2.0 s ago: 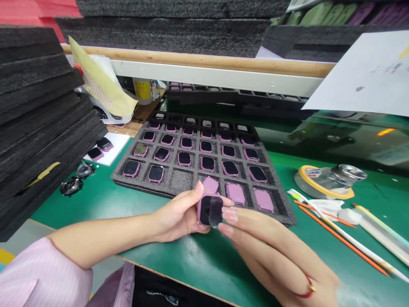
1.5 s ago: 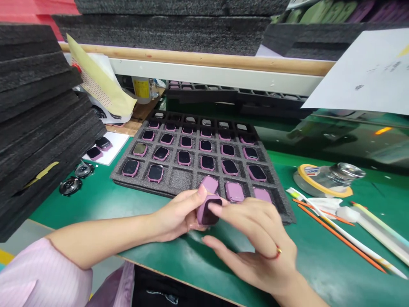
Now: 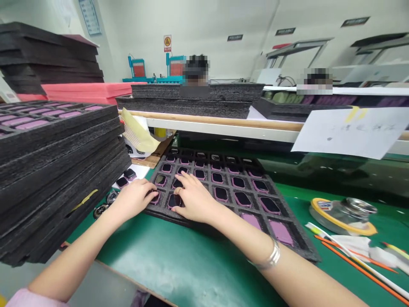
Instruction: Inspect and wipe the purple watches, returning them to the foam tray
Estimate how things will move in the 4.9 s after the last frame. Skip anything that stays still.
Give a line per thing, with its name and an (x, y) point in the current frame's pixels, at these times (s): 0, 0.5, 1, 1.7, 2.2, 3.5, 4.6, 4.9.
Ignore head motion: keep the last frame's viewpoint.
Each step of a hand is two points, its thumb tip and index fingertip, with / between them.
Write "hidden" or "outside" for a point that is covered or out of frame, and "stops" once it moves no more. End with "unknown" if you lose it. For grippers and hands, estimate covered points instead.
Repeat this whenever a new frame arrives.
purple smartwatch: (213, 208) (202, 207) stops
stack of purple smartwatches: (164, 196) (168, 179) (172, 178) (243, 222) (248, 228) (259, 236) (258, 246) (263, 232)
left hand: (158, 191)/(158, 193) (164, 175)/(159, 176) (171, 175)/(164, 175) (232, 200)/(227, 208) (253, 199)/(257, 220) (281, 276)/(266, 233) (274, 258)/(281, 239) (287, 269)/(268, 216)
right hand: (172, 209)/(174, 195) (175, 186)/(180, 175) (175, 187)/(182, 174) (244, 230)/(248, 209) (232, 233)/(240, 193) (238, 242)/(262, 192) (245, 254)/(243, 193) (241, 240)/(271, 186)

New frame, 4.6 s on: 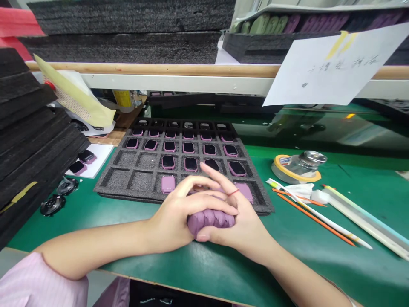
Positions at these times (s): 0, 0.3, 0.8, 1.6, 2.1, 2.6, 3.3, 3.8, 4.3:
stack of purple smartwatches: (211, 221) (218, 205) (215, 203) (208, 211) (205, 211) (207, 218) (194, 201) stops
clear protective film: hidden hidden hidden hidden hidden hidden hidden (220, 169) (198, 175)
left hand: (225, 230)/(235, 208) (235, 241)/(226, 185) (221, 211)/(217, 206) (226, 225)/(226, 202) (226, 234)/(223, 198) (223, 225)/(231, 210) (200, 184)/(217, 195) (192, 185)/(216, 196) (189, 186)/(215, 198)
right hand: (195, 234)/(202, 164) (196, 216)/(228, 152) (195, 212)/(225, 152) (194, 215)/(219, 164) (251, 182)/(229, 153) (205, 227)/(195, 169) (202, 215)/(210, 203) (228, 204)/(240, 182) (208, 207)/(203, 186)

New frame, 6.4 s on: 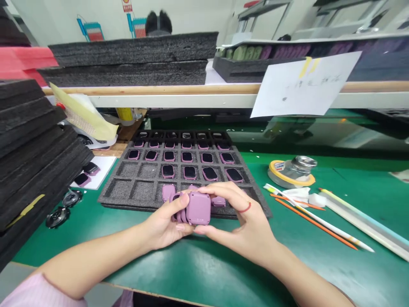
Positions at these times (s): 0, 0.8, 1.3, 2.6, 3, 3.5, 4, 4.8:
stack of purple smartwatches: (182, 209) (178, 259) (174, 212) (176, 214) (179, 216) (178, 217) (177, 215) (169, 219)
purple smartwatch: (199, 208) (143, 191) stops
purple smartwatch: hidden (173, 274) (176, 211) (178, 213) (181, 214) (180, 215) (179, 213) (182, 214)
clear protective film: hidden hidden hidden (199, 186) (204, 177) (199, 175) (188, 213) hidden
left hand: (189, 193)/(198, 198) (187, 269)/(211, 270) (176, 186)/(191, 208) (178, 191)/(195, 208) (181, 193)/(196, 208) (178, 191)/(196, 209) (178, 192)/(194, 206) (179, 194)/(198, 217)
right hand: (194, 224)/(199, 193) (160, 184)/(156, 175) (179, 222)/(184, 218) (207, 202)/(203, 202) (206, 200)/(198, 193) (207, 204)/(198, 185) (204, 238)/(180, 233) (183, 228)/(182, 201)

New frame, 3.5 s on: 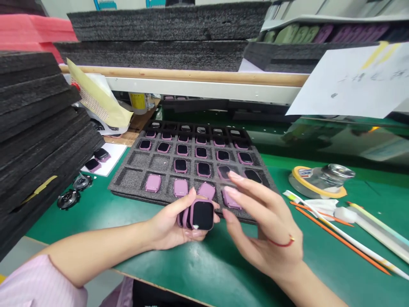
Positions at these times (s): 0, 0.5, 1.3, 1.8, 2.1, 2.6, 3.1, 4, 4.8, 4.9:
stack of purple smartwatches: (196, 215) (194, 213) (186, 216) (196, 215) (193, 214) (191, 218) (188, 217) (187, 218) (192, 212) (193, 222)
purple smartwatch: (203, 215) (200, 212) (205, 214) (221, 178) stops
purple smartwatch: hidden hidden hidden (200, 219) (203, 213) (206, 217) (204, 215) (203, 215) (222, 192) (232, 179)
clear protective film: (226, 173) (209, 213) hidden hidden hidden (221, 201) (232, 172) (205, 212) hidden hidden
left hand: (198, 188)/(216, 208) (197, 188)/(212, 206) (200, 191)/(216, 217) (211, 201)/(211, 219) (202, 187)/(213, 214) (203, 190)/(220, 215) (199, 188)/(224, 212) (199, 192)/(213, 217) (202, 187)/(208, 213) (206, 191)/(206, 228)
right hand: (229, 205)/(229, 184) (227, 242)/(201, 233) (201, 227)/(204, 199) (223, 184)/(223, 165) (203, 231)/(211, 208) (225, 195)/(227, 203) (246, 185)/(250, 174) (203, 235)/(198, 213) (216, 200)/(220, 178) (223, 187)/(229, 169)

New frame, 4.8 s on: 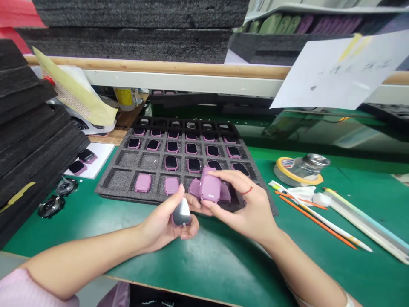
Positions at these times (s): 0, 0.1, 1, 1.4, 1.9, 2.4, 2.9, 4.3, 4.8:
stack of purple smartwatches: (181, 211) (183, 221) (191, 211) (192, 208) (192, 211) (191, 211) (192, 216) hidden hidden
purple smartwatch: (210, 188) (220, 175) (210, 172) (210, 172) (210, 172) (210, 172) (210, 172) hidden hidden
clear protective film: hidden hidden hidden hidden (219, 173) (198, 209) hidden hidden hidden
left hand: (190, 185)/(197, 210) (194, 190)/(196, 226) (189, 182)/(203, 204) (187, 180)/(205, 203) (185, 182)/(210, 204) (186, 185)/(205, 209) (189, 192)/(202, 209) (232, 169)/(220, 145) (216, 166)/(213, 164)
right hand: (205, 197)/(208, 175) (212, 183)/(217, 166) (193, 213)/(198, 214) (194, 218)/(197, 221) (239, 172)/(244, 176) (216, 228)/(199, 223) (186, 228)/(187, 198) (234, 149)/(231, 145) (227, 147)/(225, 145)

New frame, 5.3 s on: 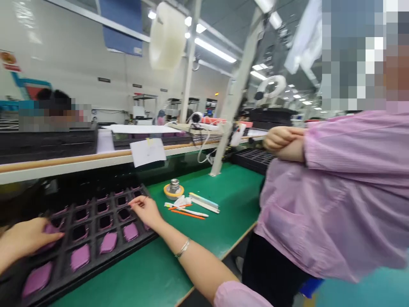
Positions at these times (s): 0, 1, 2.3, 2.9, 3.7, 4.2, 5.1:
stack of purple smartwatches: hidden (123, 222) (140, 206) (143, 209) (113, 209) (100, 228) (105, 227)
purple smartwatch: (79, 233) (79, 233) (79, 233) (83, 238) (75, 221) (87, 233) (93, 232)
right hand: (128, 202)/(129, 199) (128, 214)/(129, 215) (143, 207)/(134, 204) (145, 215)/(139, 208) (112, 215)/(106, 196) (101, 237)/(92, 209) (98, 244)/(92, 200)

